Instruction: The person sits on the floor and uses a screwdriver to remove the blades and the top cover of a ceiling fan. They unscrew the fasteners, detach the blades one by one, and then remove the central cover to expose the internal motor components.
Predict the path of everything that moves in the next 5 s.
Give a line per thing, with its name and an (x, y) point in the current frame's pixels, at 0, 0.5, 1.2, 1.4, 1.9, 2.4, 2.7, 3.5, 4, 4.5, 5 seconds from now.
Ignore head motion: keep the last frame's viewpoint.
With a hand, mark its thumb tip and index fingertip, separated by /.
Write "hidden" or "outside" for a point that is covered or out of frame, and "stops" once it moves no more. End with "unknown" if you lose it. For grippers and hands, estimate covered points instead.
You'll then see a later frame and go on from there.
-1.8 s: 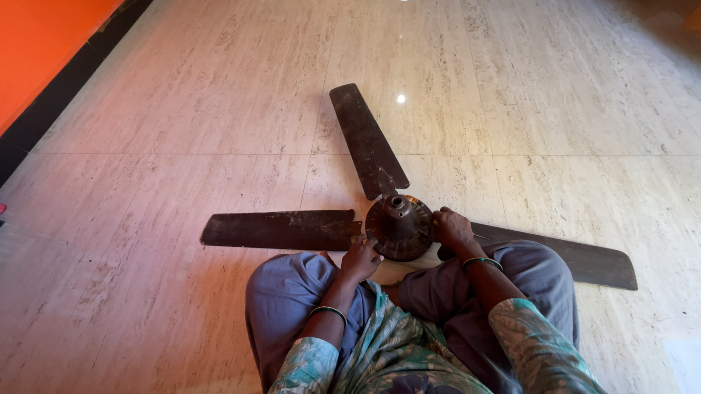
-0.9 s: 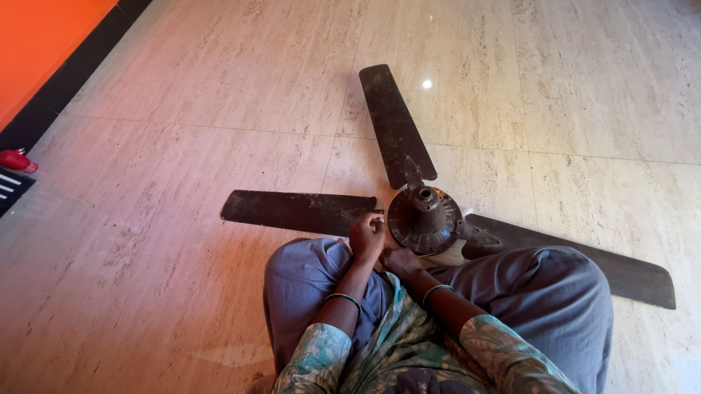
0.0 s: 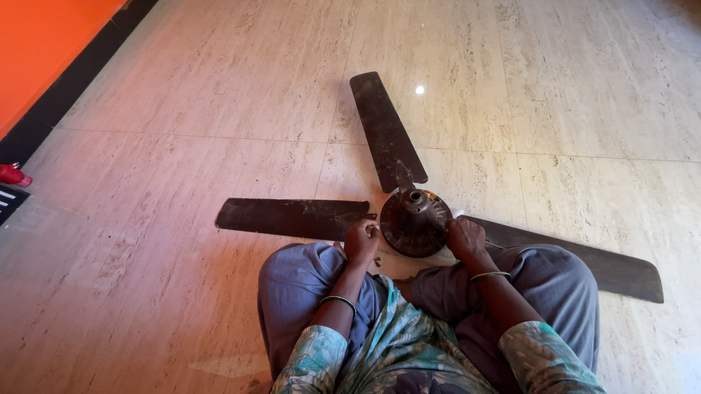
dark brown fan blade: (292, 218) (292, 218) (293, 217) (294, 216) (293, 213) (298, 209) (297, 209) (294, 203) (291, 187) (286, 180) (307, 166)
yellow-handled screwdriver: (473, 238) (473, 240) (467, 240) (468, 239) (467, 241) (468, 240) (467, 242) hidden hidden hidden (466, 222)
left hand: (376, 226)/(374, 225) (379, 225)/(378, 223) (335, 212)/(321, 229) (329, 207)/(330, 213) (322, 212)/(324, 224) (327, 211)/(331, 221) (324, 208)/(333, 222) (334, 201)/(333, 204) (332, 199)/(331, 198) (330, 213)/(331, 217) (348, 213)/(349, 210)
right hand: (448, 233)/(451, 234) (450, 236)/(447, 232) (455, 239)/(450, 234) (451, 238)/(447, 231) (453, 239)/(450, 236) (449, 238)/(453, 235) (447, 240)/(451, 233) (429, 249)/(425, 244) (395, 273)/(392, 270) (391, 274)/(390, 270) (447, 213)/(437, 216)

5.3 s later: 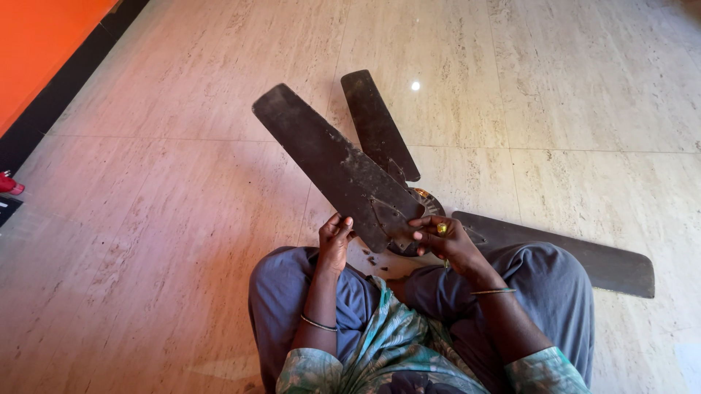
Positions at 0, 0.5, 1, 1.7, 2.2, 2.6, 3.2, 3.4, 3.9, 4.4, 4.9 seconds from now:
dark brown fan blade: (334, 167) (360, 172) (494, 134) (493, 151) (478, 138) stops
dark brown fan blade: (553, 245) (553, 245) (553, 245) (553, 245) (553, 245) (553, 245) (551, 244) (558, 245) (593, 114) (434, 199) (389, 177)
yellow-handled screwdriver: (442, 230) (460, 229) (511, 203) (493, 217) (583, 224) (624, 308) (600, 283) (593, 276) (625, 168) (488, 210) (472, 239)
left hand: (351, 218)/(354, 215) (354, 214)/(361, 211) (347, 213)/(352, 211) (349, 219)/(353, 216) (351, 219)/(355, 216) (351, 219)/(355, 216) (354, 219)/(358, 216) (354, 220)/(358, 216) (372, 225)/(370, 206) (395, 256)/(401, 247) (385, 228)/(388, 214)
right hand: (415, 233)/(411, 224) (441, 224)/(436, 226) (497, 189)/(498, 188) (504, 200)/(507, 204) (604, 203)/(598, 192) (642, 288)/(639, 285) (572, 277)/(563, 271) (572, 267)/(577, 262) (592, 158)/(610, 162) (480, 192)/(467, 191) (458, 239)/(453, 231)

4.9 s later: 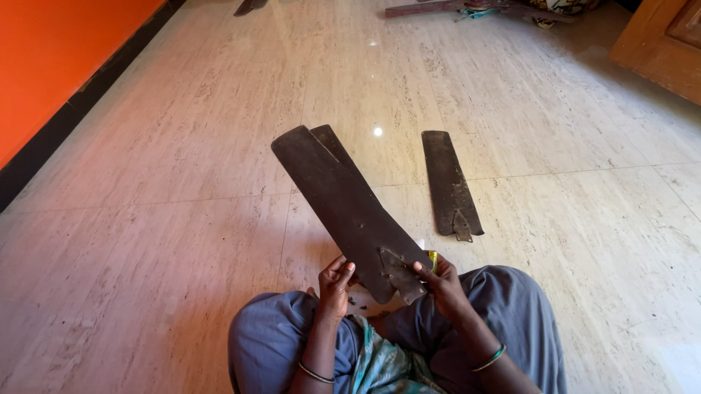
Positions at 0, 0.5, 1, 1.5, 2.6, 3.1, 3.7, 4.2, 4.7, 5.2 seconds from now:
dark brown fan blade: (350, 213) (450, 174) (456, 186) (434, 177) stops
round fan motor with one attached blade: (372, 262) (372, 262) (372, 262) (372, 262) (370, 249) (370, 252) (371, 254) (373, 248) stops
dark bell-shaped fan cover: (373, 246) (373, 246) (373, 246) (373, 246) (373, 246) (371, 245) (376, 241) (430, 199) (407, 211) (402, 211)
yellow-handled screwdriver: (433, 262) (485, 227) (489, 234) (481, 230) (419, 252) (402, 256) (427, 253) (467, 220) (431, 216) (427, 217)
left hand: (353, 261)/(355, 248) (359, 253)/(364, 239) (324, 272)/(318, 270) (338, 269)/(332, 259) (362, 277)/(343, 244) stops
right hand: (420, 263)/(415, 257) (468, 218)/(478, 220) (473, 218)/(480, 224) (474, 229)/(479, 225) (424, 250)/(425, 249) (399, 256)/(402, 249) (434, 252)/(428, 251) (475, 222)/(473, 218) (429, 218)/(431, 210) (426, 222)/(429, 211)

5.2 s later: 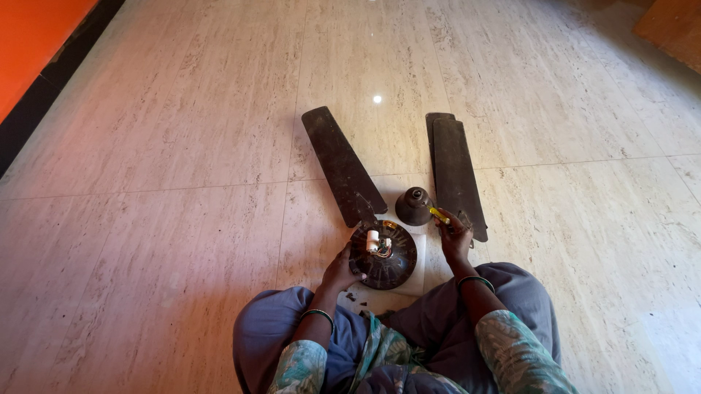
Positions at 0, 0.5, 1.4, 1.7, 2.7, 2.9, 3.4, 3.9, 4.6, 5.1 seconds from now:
yellow-handled screwdriver: (438, 214) (442, 231) (415, 236) (420, 235) (404, 241) stops
right hand: (436, 220)/(440, 208) (450, 228)/(448, 228) (414, 241)/(416, 231) (423, 235)/(426, 229) (406, 250)/(413, 245) (411, 241)/(411, 244) (406, 253)/(409, 245) (409, 234)/(406, 240) (402, 248)/(408, 243) (404, 246)/(409, 241)

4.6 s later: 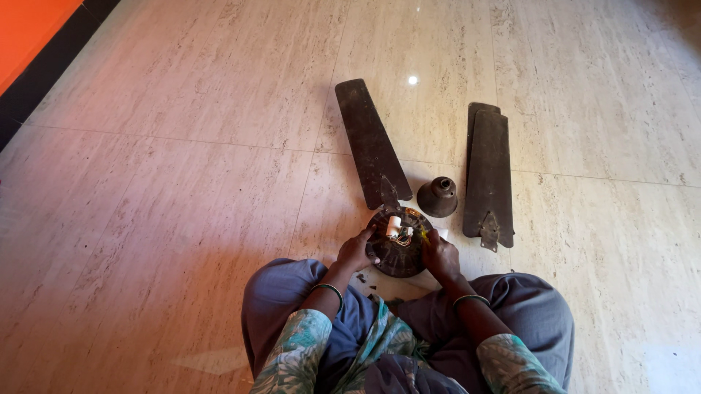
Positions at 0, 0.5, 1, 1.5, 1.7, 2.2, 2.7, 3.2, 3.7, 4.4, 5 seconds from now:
dark bell-shaped fan cover: (438, 197) (438, 197) (438, 197) (438, 197) (438, 197) (438, 197) (438, 197) (444, 196) (461, 190) (457, 197) (455, 158)
yellow-handled screwdriver: (423, 234) (425, 233) (427, 228) (427, 229) (445, 215) (448, 233) (462, 202) (460, 183) (507, 197) (529, 208) (527, 201)
left hand: (377, 262)/(373, 225) (378, 262)/(373, 224) (378, 261)/(373, 223) (378, 260)/(372, 222) (399, 275)/(377, 228) (387, 275)/(384, 221) (379, 270)/(382, 217) stops
right hand: (422, 241)/(429, 236) (424, 239)/(430, 235) (429, 232)/(431, 230) (428, 234)/(431, 225) (445, 224)/(443, 217) (452, 228)/(454, 221) (461, 204)/(466, 198) (465, 178)/(468, 178) (524, 192)/(518, 188) (513, 199)/(514, 206) (453, 177)/(466, 153)

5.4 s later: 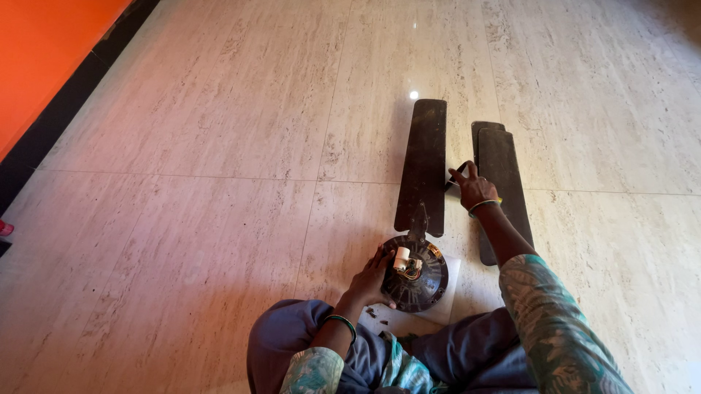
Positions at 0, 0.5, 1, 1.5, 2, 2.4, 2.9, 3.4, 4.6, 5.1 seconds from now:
dark bell-shaped fan cover: (457, 183) (478, 182) (504, 235) (430, 268) (389, 240) (354, 244) (357, 252) (362, 248) (367, 221) (446, 207)
yellow-handled screwdriver: (542, 219) (539, 213) (516, 296) (468, 309) (474, 307) (471, 271) (464, 254) (458, 226) (461, 305) (453, 320)
left hand: (391, 311)/(391, 249) (392, 313)/(393, 252) (394, 277)/(375, 243) (427, 306)/(403, 264) (376, 259)/(363, 238) (350, 247)/(338, 231) (358, 255)/(353, 235) (359, 253)/(355, 232) (360, 233)/(354, 214) (441, 201)/(446, 186)
right hand: (466, 192)/(453, 172) (496, 187)/(492, 186) (517, 265)/(513, 267) (458, 285)/(457, 289) (475, 273)/(468, 272) (456, 264)/(458, 260) (448, 248)/(450, 250) (442, 228)/(444, 230) (472, 287)/(469, 286) (455, 300)/(448, 297)

